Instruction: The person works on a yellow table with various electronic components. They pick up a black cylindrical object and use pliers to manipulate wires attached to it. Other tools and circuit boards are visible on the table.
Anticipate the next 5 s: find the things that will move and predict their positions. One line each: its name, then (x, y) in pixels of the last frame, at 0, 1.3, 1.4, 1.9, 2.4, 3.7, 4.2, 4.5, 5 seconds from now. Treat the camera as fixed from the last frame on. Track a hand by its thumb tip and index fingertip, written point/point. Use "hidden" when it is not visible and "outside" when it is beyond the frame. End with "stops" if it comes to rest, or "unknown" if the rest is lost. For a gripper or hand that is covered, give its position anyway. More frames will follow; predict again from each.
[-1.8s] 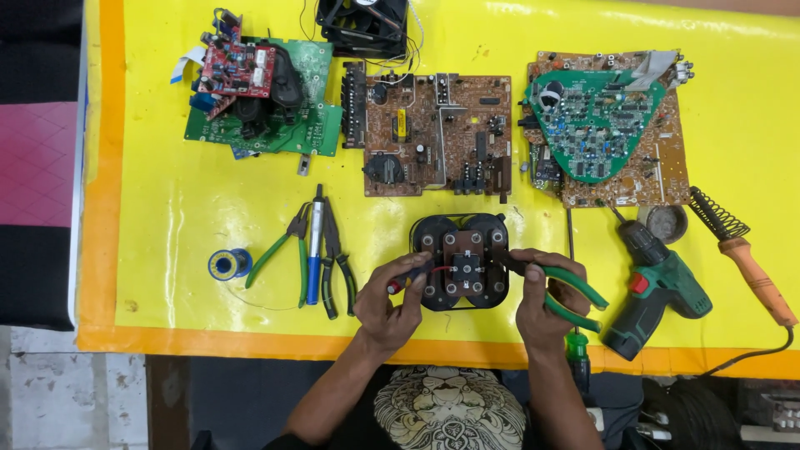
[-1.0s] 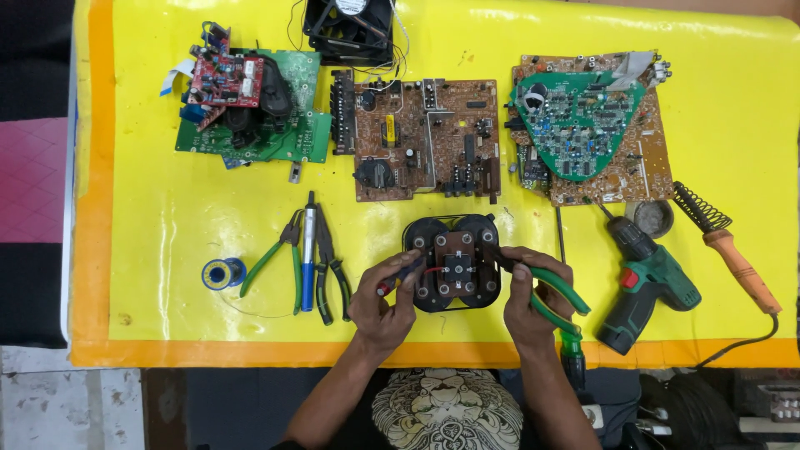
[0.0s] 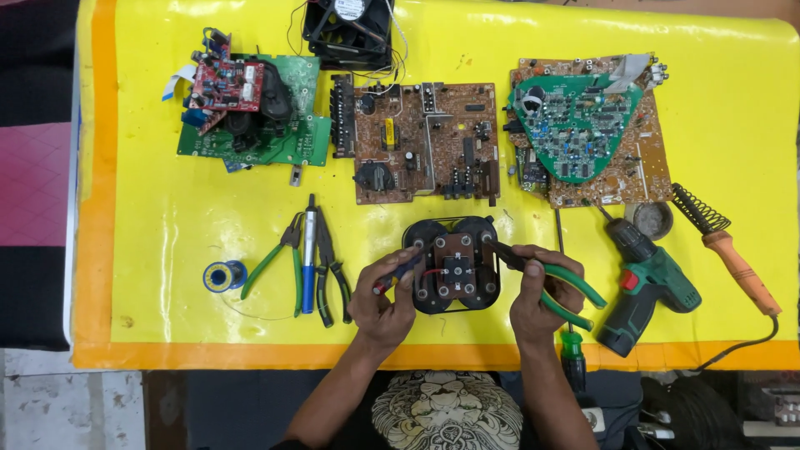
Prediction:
green and yellow long-nose pliers: (538, 269) (533, 283) (533, 283) (534, 283) (533, 284) (518, 296) (542, 301) (536, 286) (537, 276)
small blue screwdriver with red cap: (392, 278) (385, 314) (385, 319) (389, 312) (402, 315) (405, 315) (409, 317) stops
left hand: (410, 271)/(395, 262) (406, 309)/(400, 296) (406, 312)/(399, 302) (413, 306)/(400, 292) (419, 318)/(409, 297) (423, 320)/(411, 297) (429, 319)/(410, 297) (429, 323)/(412, 302) (428, 321)/(417, 301)
right hand: (535, 261)/(536, 258) (527, 274)/(530, 272) (527, 276)/(530, 273) (527, 276)/(531, 273) (526, 280)/(533, 271) (555, 304)/(526, 289) (527, 324)/(521, 316) (537, 319)/(522, 315) (525, 307)/(542, 279)

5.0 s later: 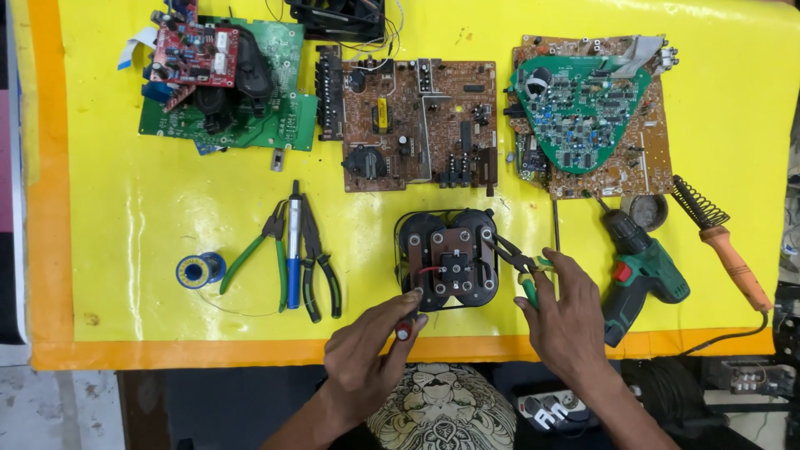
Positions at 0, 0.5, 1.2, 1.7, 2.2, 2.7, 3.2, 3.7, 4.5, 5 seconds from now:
green and yellow long-nose pliers: (531, 269) (529, 266) (529, 264) (533, 257) (531, 288) (510, 282) (507, 284) (508, 285) (518, 271) (512, 271)
right hand: (518, 299)/(536, 272) (521, 298)/(539, 272) (536, 287)/(542, 269) (547, 270)/(555, 266) (562, 312)/(533, 324) (531, 306)/(509, 320) (518, 301)/(503, 325) (520, 303)/(506, 321) (533, 282)/(521, 307) (530, 280)/(514, 303)

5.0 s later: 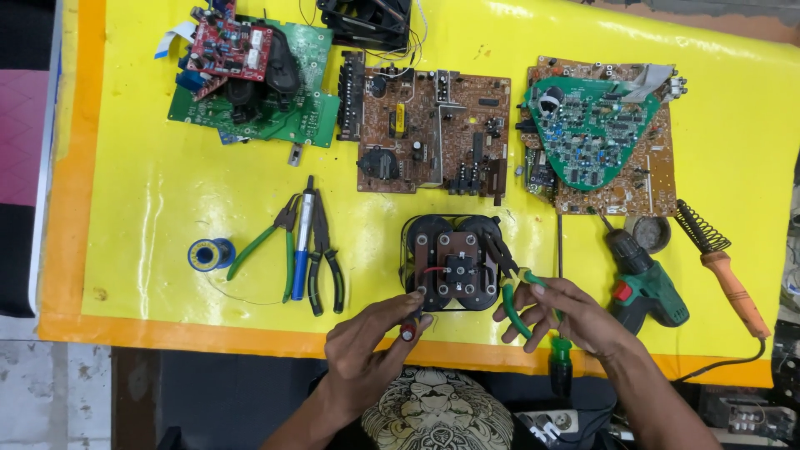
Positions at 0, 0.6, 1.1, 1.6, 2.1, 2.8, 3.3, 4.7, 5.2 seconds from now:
right hand: (532, 289)/(515, 310) (532, 288)/(522, 320) (533, 296)/(511, 324) (535, 282)/(538, 311) (523, 296)/(500, 326) (537, 287)/(528, 327) (539, 300)/(546, 341) (531, 283)/(522, 310) (531, 301)/(505, 333)

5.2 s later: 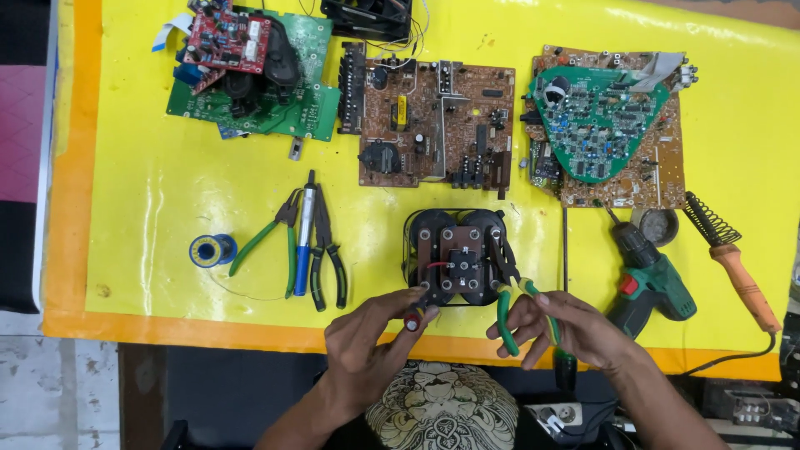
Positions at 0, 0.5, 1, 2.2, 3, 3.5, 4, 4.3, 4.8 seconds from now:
black four-cylinder capacitor assembly: (456, 257) (454, 260) (457, 263) (454, 261) (443, 260) (437, 259) (444, 259) stops
green and yellow long-nose pliers: (515, 286) (532, 279) (528, 284) (527, 239) (543, 252) (524, 267) (528, 255) (523, 265) (515, 271)
small blue screwdriver with red cap: (415, 316) (396, 334) (404, 257) (421, 262) (409, 259) (404, 267) (428, 263) (432, 259) (435, 261)
left hand: (432, 319)/(418, 297) (422, 340)/(416, 315) (423, 259)/(416, 241) (441, 262)/(428, 246) (432, 261)/(418, 245) (427, 261)/(414, 244) (438, 262)/(437, 241) stops
right hand: (537, 298)/(510, 329) (539, 299)/(517, 310) (529, 309)/(515, 304) (532, 247)/(537, 212) (565, 261)/(572, 240) (548, 267)/(541, 298) (543, 247)/(541, 283) (539, 261)/(541, 294) (546, 268)/(524, 310)

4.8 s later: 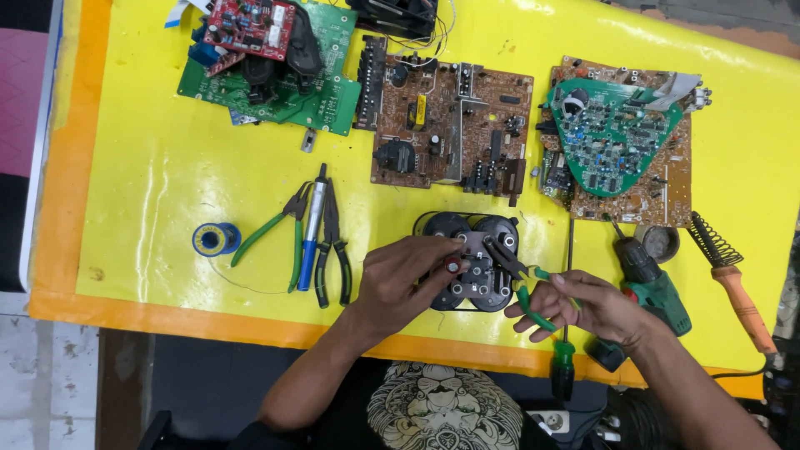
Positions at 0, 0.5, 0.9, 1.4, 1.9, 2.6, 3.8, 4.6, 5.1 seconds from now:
green and yellow long-nose pliers: (525, 276) (535, 264) (528, 278) (533, 269) (544, 251) (525, 273) (531, 267) (517, 249) (519, 234)
small blue screwdriver with red cap: (454, 262) (451, 264) (451, 262) (454, 265) (462, 271) (462, 277) (455, 266) (432, 279) (420, 280)
left hand: (459, 264)/(461, 242) (460, 264)/(457, 243) (459, 264)/(454, 242) (460, 268)/(459, 247) (463, 273)/(460, 254) (459, 276)/(467, 257) (458, 274)/(462, 248) (445, 280)/(435, 262) (441, 279)/(426, 261)
right hand: (557, 275)/(532, 316) (558, 255)/(549, 291) (562, 271)/(528, 309) (561, 258)/(539, 298) (563, 244)/(564, 277) (555, 271)/(525, 307) (556, 261)/(537, 293) (532, 236)/(528, 273) (533, 221)/(550, 258)

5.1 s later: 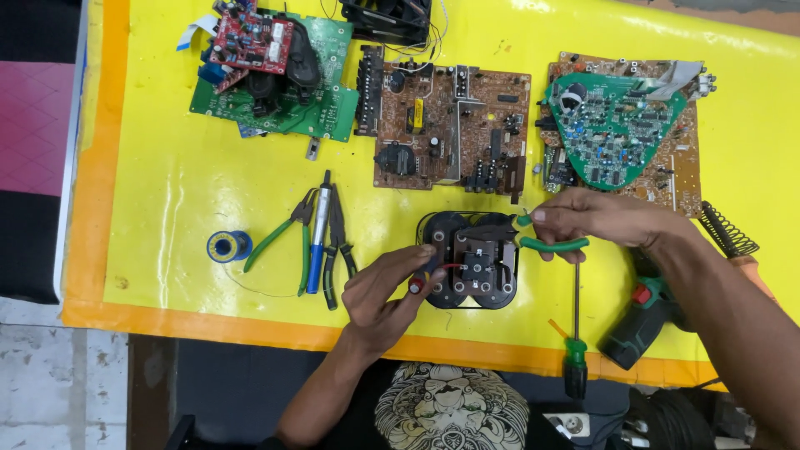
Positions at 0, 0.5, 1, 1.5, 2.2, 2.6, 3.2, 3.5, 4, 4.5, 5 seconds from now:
green and yellow long-nose pliers: (522, 231) (524, 255) (525, 252) (519, 246) (535, 228) (551, 285) (544, 259) (536, 251) (539, 282) (552, 280) (554, 318)
small blue screwdriver with red cap: (422, 278) (427, 276) (430, 272) (431, 274) (419, 268) (437, 267) (433, 267) (436, 275) (429, 283) (419, 275) (423, 316)
left hand: (443, 276)/(426, 259) (450, 275)/(433, 260) (452, 271)/(436, 256) (451, 273)/(435, 258) (440, 266)/(428, 251) (455, 264)/(446, 249) (454, 265)/(443, 250) (458, 268)/(450, 255) (455, 271)/(442, 261) (446, 266)/(432, 255) (447, 300)/(440, 289)
right hand: (535, 218)/(555, 254) (547, 248)/(539, 288) (540, 251)/(540, 284) (529, 239)/(537, 273) (557, 234)/(550, 261) (560, 307)/(570, 315) (543, 262)/(554, 249) (516, 231)/(508, 227) (528, 261)/(520, 255) (549, 266)/(526, 259) (543, 295)/(543, 300)

